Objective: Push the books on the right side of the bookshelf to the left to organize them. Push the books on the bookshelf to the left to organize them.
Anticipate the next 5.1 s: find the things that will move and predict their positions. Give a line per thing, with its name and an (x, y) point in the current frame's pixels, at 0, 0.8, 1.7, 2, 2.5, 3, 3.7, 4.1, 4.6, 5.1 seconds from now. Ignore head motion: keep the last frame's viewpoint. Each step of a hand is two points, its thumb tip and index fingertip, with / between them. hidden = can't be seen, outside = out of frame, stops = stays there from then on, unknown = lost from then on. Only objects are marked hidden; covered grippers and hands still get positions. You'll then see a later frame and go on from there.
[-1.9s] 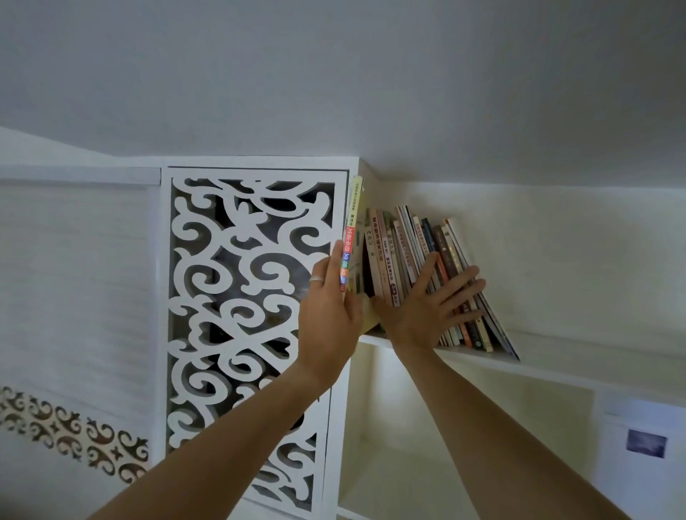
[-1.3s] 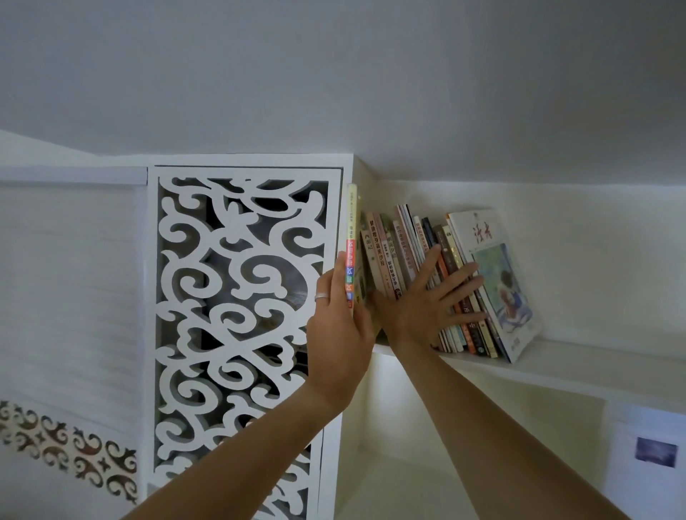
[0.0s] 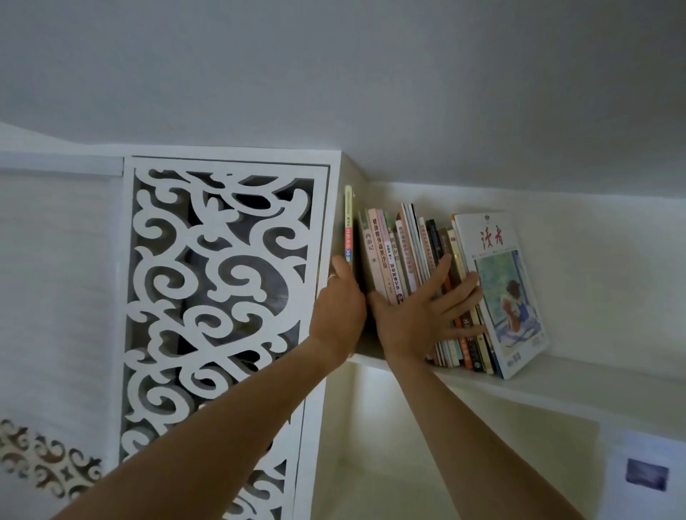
yellow book with multicolored spine: (348, 247) (339, 257) (337, 248) (336, 266) stops
bunch of pastel green and pink books: (383, 257) (386, 259) (379, 284) (382, 272) (378, 277) (371, 262) (368, 274) stops
stack of thin white magazines: (416, 247) (419, 247) (414, 268) (424, 281) (415, 279) (406, 264) (404, 250) (406, 250) (414, 256) (428, 259)
white magazine with illustrated girl cover: (502, 293) (505, 291) (501, 285) (483, 290) (466, 275) (456, 270) (457, 269) (470, 273) (480, 271) (490, 259)
bunch of cream, orange and brown books: (448, 279) (453, 278) (440, 275) (453, 297) (443, 285) (428, 278) (427, 284) (442, 285) (456, 282) (468, 278)
left hand: (357, 277)/(348, 271) (373, 285)/(377, 289) (356, 314)/(350, 273) (434, 315)/(374, 276) (390, 319)/(369, 265) (395, 310)/(354, 279) (407, 282)/(395, 278) (414, 281)/(410, 288) (426, 291)/(421, 290) (434, 312)/(412, 259)
right hand: (369, 289)/(448, 263) (378, 295)/(453, 263) (420, 287)/(471, 254) (475, 318)/(501, 313) (426, 352)/(458, 305) (402, 352)/(433, 297) (435, 311)/(446, 283) (431, 337)/(449, 289) (435, 339)/(466, 284) (437, 321)/(510, 276)

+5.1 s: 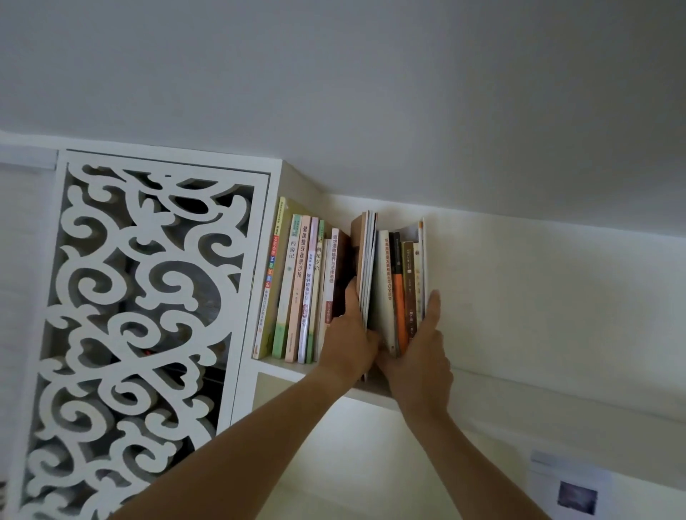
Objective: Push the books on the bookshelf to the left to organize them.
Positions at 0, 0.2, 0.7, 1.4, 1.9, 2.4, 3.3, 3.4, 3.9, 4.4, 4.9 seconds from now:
stack of thin white magazines: (366, 273) (358, 274) (342, 274) (345, 292) stops
white magazine with illustrated girl cover: (422, 277) (446, 275) (407, 287) (424, 298) (461, 290) (409, 275) (408, 274) (403, 269) (358, 304) (357, 300) (375, 255)
bunch of cream, orange and brown books: (401, 295) (421, 296) (393, 308) (388, 295) (419, 299) (381, 285) (375, 289) (375, 289) (401, 289) (426, 289) (471, 304)
left hand: (371, 328)/(352, 273) (363, 324)/(343, 276) (360, 321)/(339, 284) (417, 321)/(364, 290) (448, 318)/(400, 256) (428, 294)/(421, 295) (426, 314)/(401, 269) (422, 308)/(399, 260) (346, 289)/(322, 225) (347, 277)/(322, 207) (379, 288)/(356, 233)
right hand: (371, 337)/(443, 294) (400, 355)/(463, 305) (401, 340)/(423, 296) (443, 344)/(440, 330) (464, 340)/(469, 321) (409, 352)/(427, 323) (399, 420)/(439, 331) (402, 451)/(429, 333) (373, 371)/(425, 315) (409, 325)/(460, 312) (461, 334)/(514, 320)

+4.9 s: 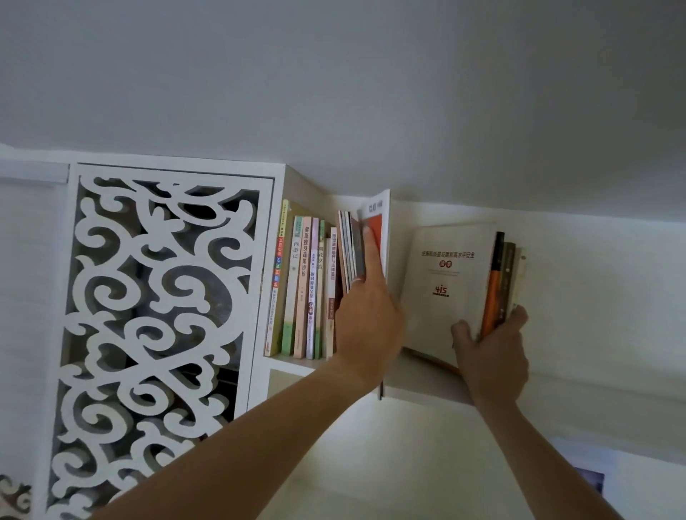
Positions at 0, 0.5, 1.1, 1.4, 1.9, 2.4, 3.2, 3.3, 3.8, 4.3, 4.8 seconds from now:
bunch of pastel green and pink books: (307, 287) (307, 287) (307, 287) (307, 287) (307, 287) (307, 287) (307, 287) (307, 287) (307, 287) (307, 287) (304, 268)
stack of thin white magazines: (349, 252) (345, 258) (349, 257) (367, 257) (353, 272) (353, 263) (313, 264) (310, 263) (234, 252) (216, 251) (207, 251)
white magazine with illustrated girl cover: (378, 252) (357, 261) (356, 260) (376, 257) (362, 272) (362, 263) (331, 302) (328, 301) (263, 282) (246, 283) (235, 283)
bunch of cream, orange and brown books: (472, 295) (448, 294) (387, 292) (399, 285) (389, 292) (391, 289) (385, 289) (382, 285) (346, 281) (341, 270) (340, 264)
thin teal book: hidden hidden hidden hidden hidden hidden hidden hidden (345, 282) (343, 271) (342, 265)
left hand: (383, 284)/(359, 232) (359, 291)/(322, 262) (365, 294)/(337, 265) (381, 297)/(349, 258) (377, 317)/(337, 277) (369, 317)/(347, 282) (323, 320)/(287, 271) (317, 320)/(281, 272) (244, 305)/(217, 267) (219, 307)/(189, 264) (212, 305)/(185, 265)
right hand: (464, 325)/(514, 310) (434, 328)/(486, 308) (375, 342)/(418, 288) (380, 324)/(421, 308) (367, 342)/(417, 297) (375, 341)/(415, 310) (383, 340)/(417, 321) (376, 335)/(410, 318) (315, 315)/(380, 286) (295, 303)/(379, 281) (281, 301)/(370, 274)

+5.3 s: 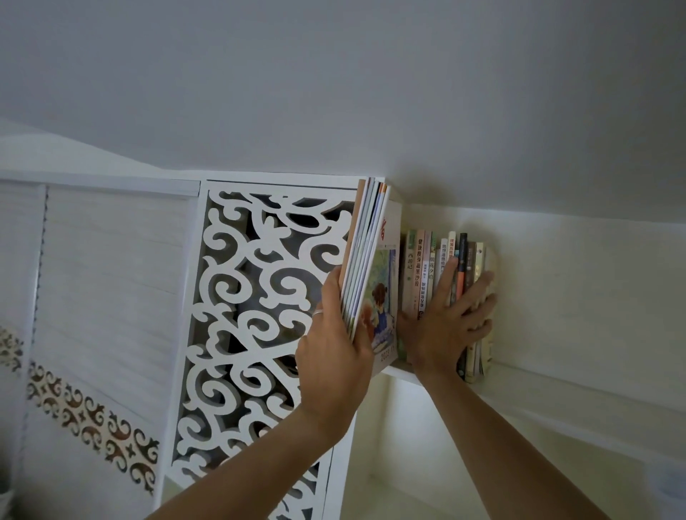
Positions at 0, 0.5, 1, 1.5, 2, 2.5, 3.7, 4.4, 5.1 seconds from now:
bunch of pastel green and pink books: (422, 277) (444, 274) (446, 278) (440, 297) (438, 298) (437, 297) (439, 282) (433, 261) (444, 290)
stack of thin white magazines: (361, 257) (373, 249) (399, 262) (406, 253) (394, 259) (397, 261) (388, 285) stops
white magazine with illustrated girl cover: (383, 284) (394, 280) (409, 264) (415, 256) (405, 258) (407, 262) (400, 286) stops
bunch of cream, orange and brown books: (464, 279) (496, 283) (499, 282) (489, 288) (488, 296) (486, 295) (493, 298) (512, 295) (496, 295)
left hand: (360, 309)/(341, 266) (369, 299)/(347, 257) (401, 306)/(379, 275) (404, 298)/(388, 266) (401, 304)/(399, 284) (399, 311)/(376, 283) (457, 318)/(428, 296) (461, 301)/(453, 263) (475, 278)/(451, 271)
right hand: (395, 310)/(454, 266) (413, 318)/(458, 265) (413, 314)/(463, 271) (431, 333)/(502, 283) (439, 343)/(511, 294) (439, 342)/(509, 292) (458, 344)/(516, 288) (470, 342)/(531, 299) (459, 337)/(507, 299)

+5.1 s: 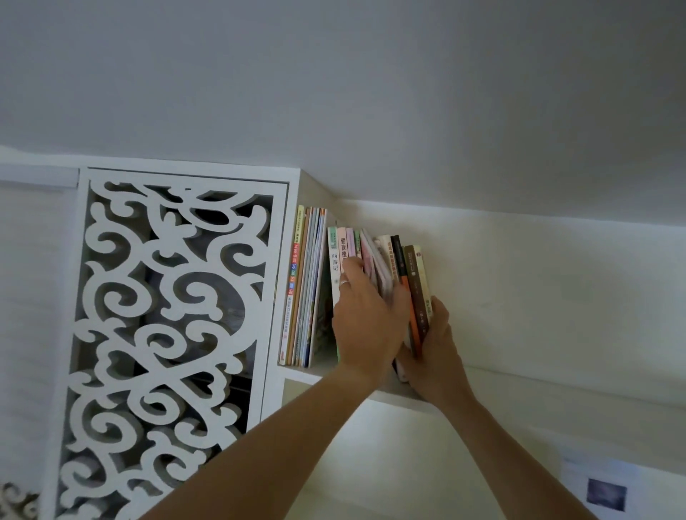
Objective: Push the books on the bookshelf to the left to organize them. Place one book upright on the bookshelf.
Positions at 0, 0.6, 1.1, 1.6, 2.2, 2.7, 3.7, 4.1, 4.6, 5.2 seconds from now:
bunch of cream, orange and brown books: (411, 295) (405, 306) (405, 306) (405, 306) (405, 306) (402, 301) (410, 306) (426, 311) stops
pink picture-cover book: (376, 268) (392, 315) (511, 337) (474, 313) (425, 312) (439, 304) (429, 307) (428, 303) (426, 306) (423, 310)
thin teal book: hidden hidden hidden hidden hidden (385, 304) (381, 289) (394, 306) (451, 263) (430, 309)
left hand: (394, 277)/(371, 270) (401, 363)/(386, 325) (480, 422)/(499, 392) (410, 356)/(414, 310) (394, 349)/(393, 302) (392, 337)/(363, 281) (388, 285)/(370, 259) (409, 316)/(394, 289) (467, 279)/(438, 238) (389, 280)/(377, 246)
right hand: (382, 337)/(428, 295) (450, 285)/(420, 305) (553, 252)/(490, 292) (453, 289)/(466, 265) (396, 375)/(414, 300) (404, 367)/(438, 304) (401, 351)/(423, 308) (419, 331)/(414, 316) (511, 326)/(482, 309) (406, 350)/(423, 324)

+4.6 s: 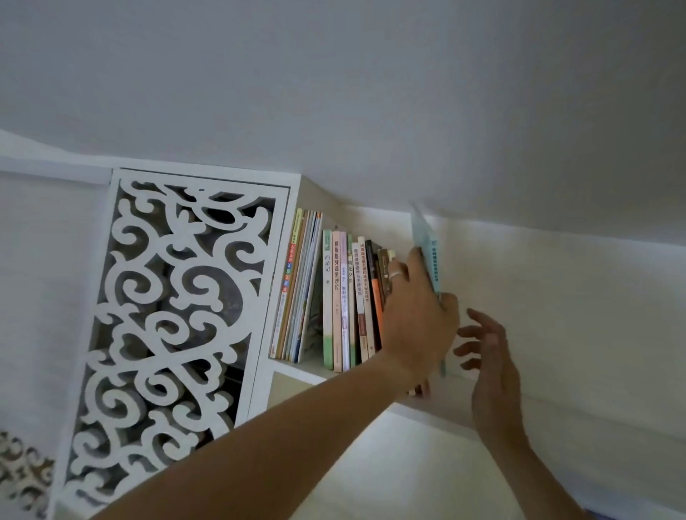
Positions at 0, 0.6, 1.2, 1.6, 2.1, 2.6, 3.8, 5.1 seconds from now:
bunch of cream, orange and brown books: (374, 298) (374, 298) (374, 298) (374, 298) (374, 298) (374, 298) (361, 300) (355, 295)
thin teal book: (431, 268) (415, 314) (417, 314) (417, 314) (417, 314) hidden (418, 305) (412, 309)
thin yellow-orange booklet: hidden hidden hidden hidden (375, 246) (448, 289) (422, 302) (417, 303)
left hand: (447, 286)/(423, 244) (379, 283)/(370, 250) (383, 290)/(377, 252) (377, 273)/(376, 260) (381, 251)/(381, 241) (451, 294)/(450, 266) (357, 340)/(343, 292) (368, 266)/(353, 246)
right hand: (489, 334)/(465, 317) (389, 353)/(412, 329) (383, 353)/(412, 332) (382, 355)/(415, 334) (382, 350)/(423, 304) (421, 352)/(432, 326) (370, 346)/(429, 298) (362, 349)/(421, 302)

